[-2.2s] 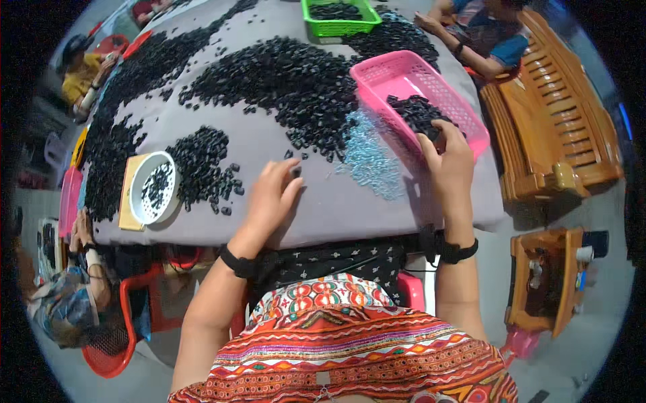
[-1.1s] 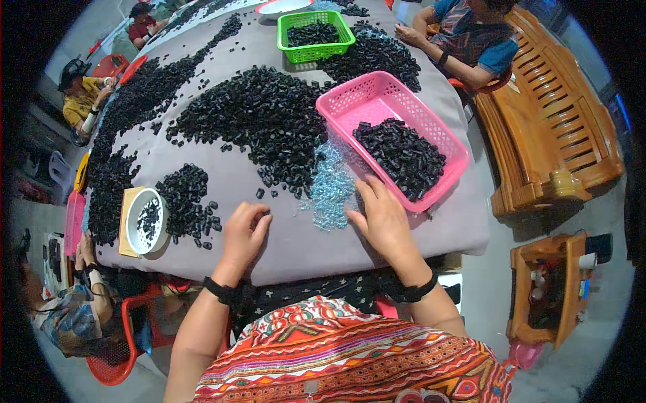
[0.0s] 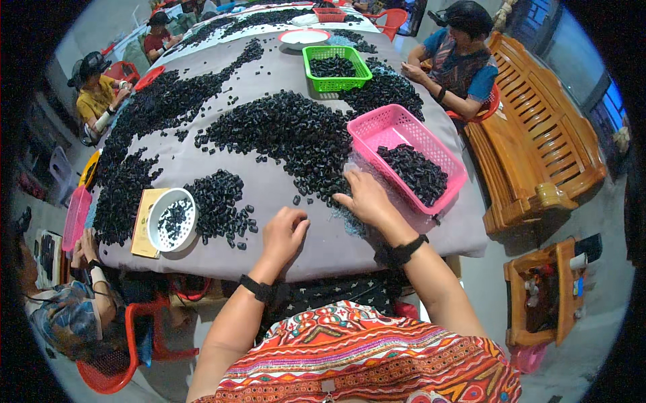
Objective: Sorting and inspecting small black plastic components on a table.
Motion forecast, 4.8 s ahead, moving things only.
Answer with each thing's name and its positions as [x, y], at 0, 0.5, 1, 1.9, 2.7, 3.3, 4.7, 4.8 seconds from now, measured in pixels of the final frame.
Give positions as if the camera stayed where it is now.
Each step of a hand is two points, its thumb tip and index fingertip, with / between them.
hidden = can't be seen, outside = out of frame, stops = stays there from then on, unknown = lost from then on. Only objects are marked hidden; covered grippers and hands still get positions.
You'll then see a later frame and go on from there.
bunch of black plastic components: [321, 176] [321, 176] [318, 173] [313, 192] [298, 203] [313, 198] stops
small black plastic component: hidden hidden hidden hidden hidden [290, 222] [276, 212] [266, 210]
left hand: [307, 222]/[304, 217] [303, 218]/[298, 206] [301, 183]/[288, 160] [310, 204]/[301, 180] [292, 220]/[284, 205] [294, 228]/[290, 218] [278, 216]/[273, 213] [269, 213]/[265, 211]
right hand: [336, 197]/[348, 174] [340, 178]/[354, 158] [331, 175]/[339, 155] [317, 192]/[314, 174] [304, 202]/[301, 188] [372, 241]/[376, 235] [362, 233]/[362, 226] [362, 233]/[362, 226]

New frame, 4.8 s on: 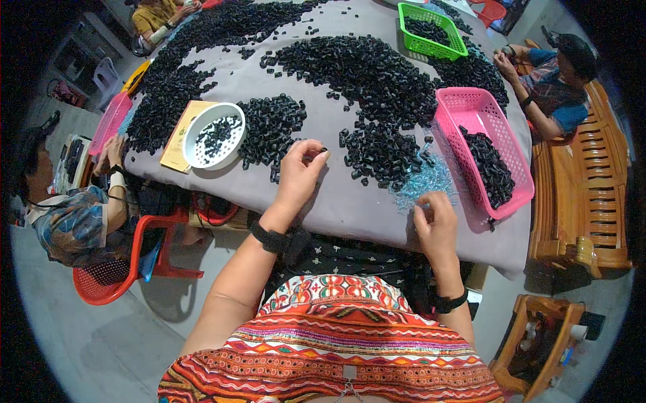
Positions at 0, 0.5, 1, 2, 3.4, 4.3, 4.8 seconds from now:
small black plastic component: [324, 150] [323, 141] [361, 181] [357, 184] [358, 206] [353, 201] [363, 203]
left hand: [327, 155]/[323, 150] [326, 145]/[321, 140] [359, 185]/[359, 179] [358, 190]/[360, 184] [355, 211]/[361, 206] [353, 205]/[356, 200] [361, 209]/[365, 204]
right hand: [420, 208]/[422, 201] [418, 212]/[420, 204] [421, 205]/[423, 196] [403, 218]/[408, 214] [371, 193]/[374, 187] [369, 194]/[370, 187] [370, 204]/[369, 202]

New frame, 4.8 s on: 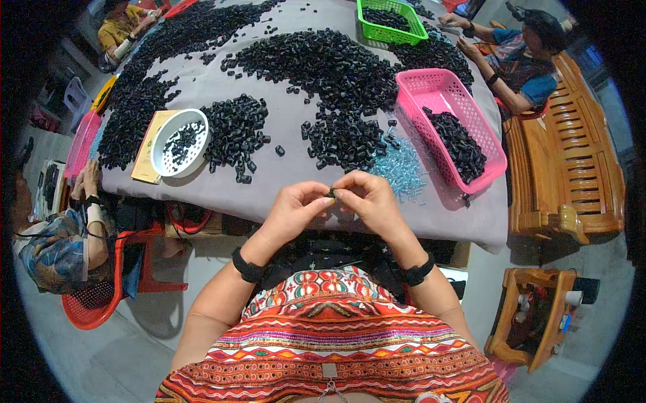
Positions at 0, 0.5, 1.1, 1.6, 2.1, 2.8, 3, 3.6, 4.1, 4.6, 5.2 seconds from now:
small black plastic component: [330, 193] [329, 182] [336, 185] [335, 181] [333, 178] [339, 187] [339, 186] [426, 158] hidden hidden hidden
small black plastic component: hidden hidden hidden hidden hidden hidden hidden hidden [320, 165] [322, 167] [348, 194]
left hand: [329, 199]/[333, 194] [327, 187]/[330, 183] [337, 186]/[345, 190] [334, 183]/[342, 189] [334, 180]/[345, 184] [337, 187]/[345, 197] [338, 189]/[345, 201] [279, 136]/[287, 133] [298, 157]/[298, 148] [322, 173]/[318, 164] [345, 198]/[348, 192]
right hand: [337, 193]/[336, 192] [328, 197]/[332, 179] [332, 198]/[340, 185] [332, 192]/[338, 180] [332, 191]/[333, 166] [333, 195]/[345, 189] [334, 196]/[346, 190] [413, 161]/[425, 153] [415, 183]/[421, 174] [374, 198]/[377, 196] [357, 196]/[360, 194]

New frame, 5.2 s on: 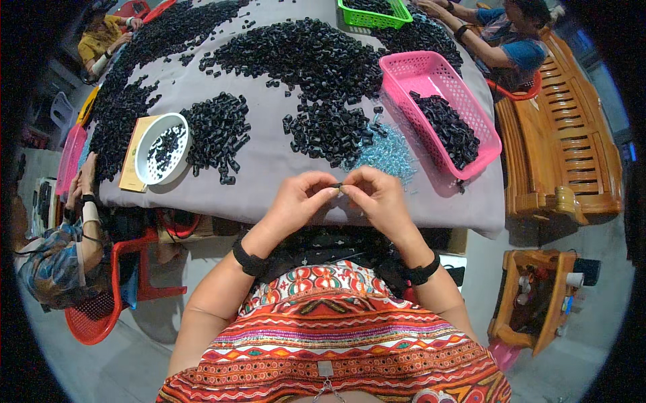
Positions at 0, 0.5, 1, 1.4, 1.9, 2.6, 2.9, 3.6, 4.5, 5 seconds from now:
small black plastic component: [336, 186] [335, 202] [326, 186] [327, 189] [325, 190] [326, 191] [326, 190] [324, 187] [329, 190] [324, 180]
left hand: [333, 191]/[336, 185] [333, 205]/[339, 198] [325, 192]/[329, 188] [326, 195]/[328, 190] [326, 196]/[329, 191] [325, 198]/[328, 192] [325, 196]/[329, 191] [324, 192]/[326, 187] [326, 197]/[328, 191] [318, 183]/[323, 181]
right hand: [345, 189]/[349, 186] [336, 203]/[342, 192] [346, 176]/[344, 166] [347, 166]/[344, 158] [344, 171]/[339, 160] [336, 166]/[337, 164] [335, 173]/[335, 170] [328, 176]/[327, 167] [339, 189]/[318, 157] [327, 188]/[320, 164]

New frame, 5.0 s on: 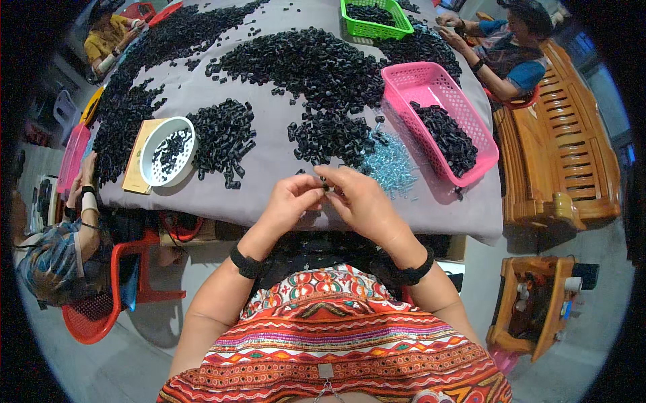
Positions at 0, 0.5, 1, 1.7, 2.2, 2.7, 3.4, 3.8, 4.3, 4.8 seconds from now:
small black plastic component: hidden hidden hidden hidden [303, 175] [300, 169] [329, 194] [325, 193] [323, 186] [321, 190]
left hand: [320, 190]/[325, 188] [320, 182]/[329, 187] [323, 188]/[328, 201] [326, 185]/[332, 199] [301, 181]/[309, 167] [303, 171]/[299, 169] [328, 200]/[327, 190] [326, 202]/[329, 191] [317, 188]/[322, 181] [320, 194]/[324, 190]
right hand: [329, 194]/[323, 171] [317, 191]/[328, 181] [319, 197]/[331, 188] [323, 195]/[334, 189] [455, 142]/[469, 135] [368, 200]/[372, 192] [349, 195]/[354, 192] [335, 196]/[337, 192] [330, 197]/[330, 194] [330, 192]/[328, 187]

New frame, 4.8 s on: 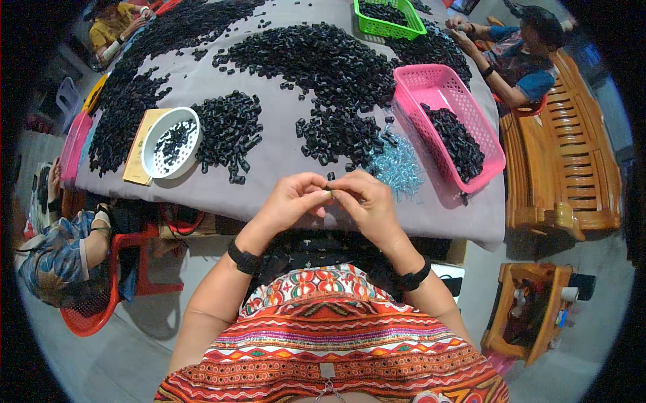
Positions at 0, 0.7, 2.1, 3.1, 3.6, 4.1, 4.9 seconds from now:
small black plastic component: [328, 188] [327, 185] [328, 186] [328, 177] [329, 174] [331, 180] hidden
left hand: [327, 192]/[331, 189] [327, 190]/[328, 188] [327, 192]/[329, 187] [320, 178]/[326, 178] [327, 177]/[336, 185] [330, 186]/[337, 195] [327, 177]/[332, 167]
right hand: [337, 191]/[335, 186] [345, 159]/[343, 157] [335, 183]/[332, 180] [330, 183]/[326, 169] [323, 187]/[335, 176] [326, 194]/[338, 184] [463, 148]/[474, 137]

